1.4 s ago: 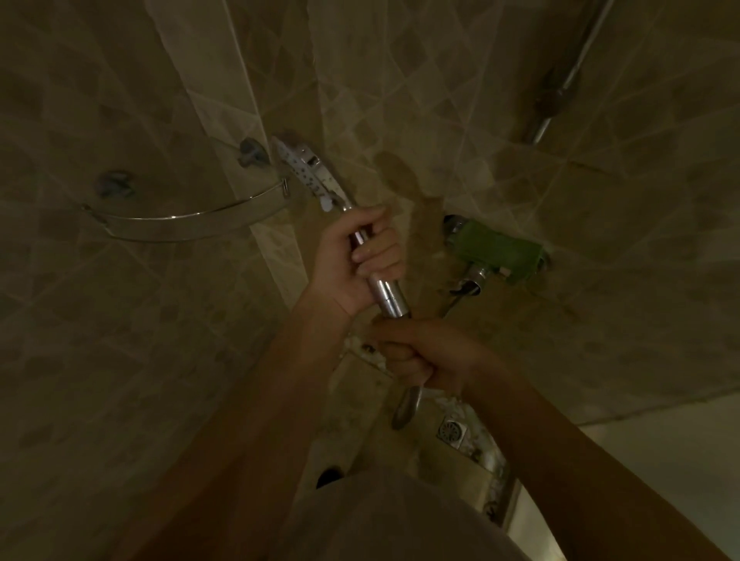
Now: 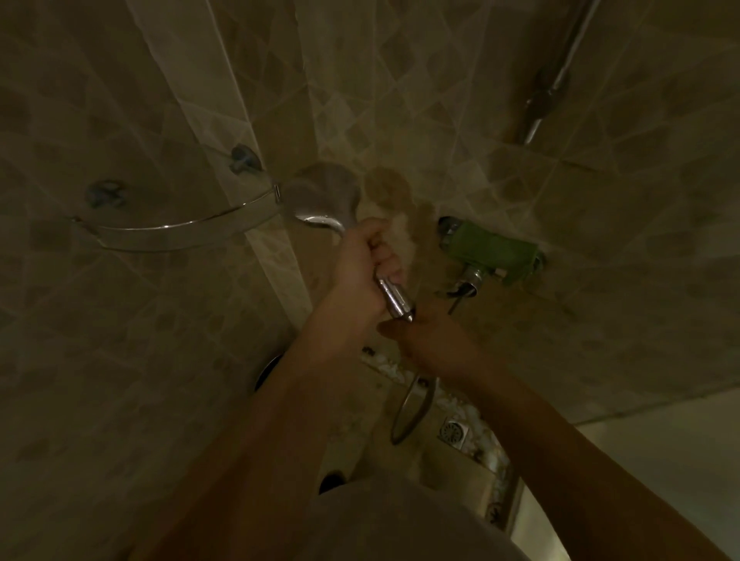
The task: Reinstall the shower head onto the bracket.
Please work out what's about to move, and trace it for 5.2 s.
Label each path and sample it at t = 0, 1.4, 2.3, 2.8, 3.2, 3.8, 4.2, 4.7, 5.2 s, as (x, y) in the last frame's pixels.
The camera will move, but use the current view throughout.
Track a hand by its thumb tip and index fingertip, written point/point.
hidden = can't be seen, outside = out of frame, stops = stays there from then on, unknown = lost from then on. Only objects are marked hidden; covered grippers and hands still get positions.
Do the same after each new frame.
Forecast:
chrome handheld shower head: (351, 234) (363, 241) (375, 239) (366, 226) (368, 234) (352, 245) (360, 253) (368, 260) (358, 263)
metal shower hose: (399, 437) (399, 431) (407, 444) (406, 440) (396, 457) (386, 430) (399, 439) (403, 423) (403, 417)
left hand: (394, 228)/(374, 247) (399, 240)/(389, 249) (400, 231)/(393, 243) (401, 226)/(377, 246) (409, 247)/(383, 267) (391, 260)/(370, 285) (396, 268)/(377, 290) (402, 275)/(386, 300) (393, 277)/(378, 299)
right hand: (379, 324)/(400, 335) (380, 325)/(387, 337) (380, 326)/(403, 334) (371, 340)/(404, 335) (379, 345)/(385, 347) (444, 285)/(441, 288) (452, 283)/(449, 286) (445, 278)/(449, 292) (445, 278)/(451, 291)

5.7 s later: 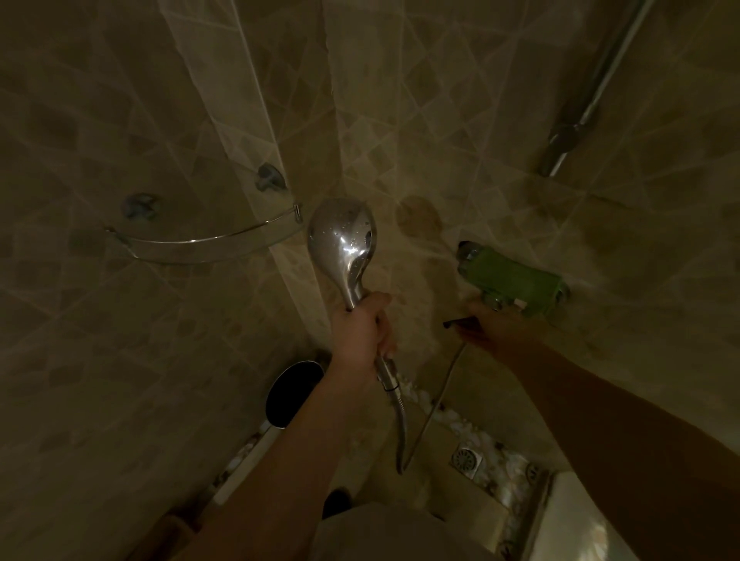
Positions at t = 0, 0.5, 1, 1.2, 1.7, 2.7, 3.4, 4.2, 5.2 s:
chrome handheld shower head: (353, 289) (348, 289) (343, 290) (337, 287) (349, 294) outside hidden hidden hidden
metal shower hose: (401, 468) (399, 448) (395, 458) (398, 456) (387, 470) (578, 313) outside outside outside
chrome faucet lever: (464, 322) (464, 322) (463, 321) (465, 320) (476, 317) (501, 303) hidden hidden hidden
left hand: (387, 304)/(373, 322) (384, 305)/(368, 321) (380, 305)/(365, 322) (375, 302)/(361, 321) (381, 308)/(367, 325) outside unknown
right hand: (466, 306)/(465, 312) (467, 306)/(464, 310) (466, 309)/(463, 314) (463, 308)/(465, 311) (456, 314)/(462, 315) outside/(714, 10) unknown

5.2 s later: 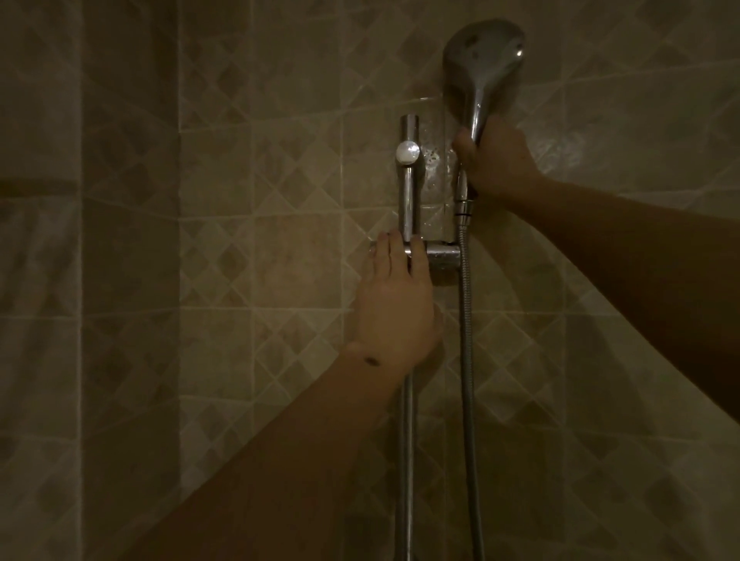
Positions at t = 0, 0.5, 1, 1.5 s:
chrome handheld shower head: (478, 116) (445, 108) (453, 133) (457, 131)
metal shower hose: (469, 411) (451, 426) (462, 433) (461, 466)
left hand: (429, 294)/(413, 231) (435, 291)/(411, 235) (435, 298)/(410, 240) (442, 323)/(418, 259)
right hand: (458, 130)/(464, 142) (426, 140)/(437, 158) (437, 171)/(448, 185) (438, 193)/(450, 200)

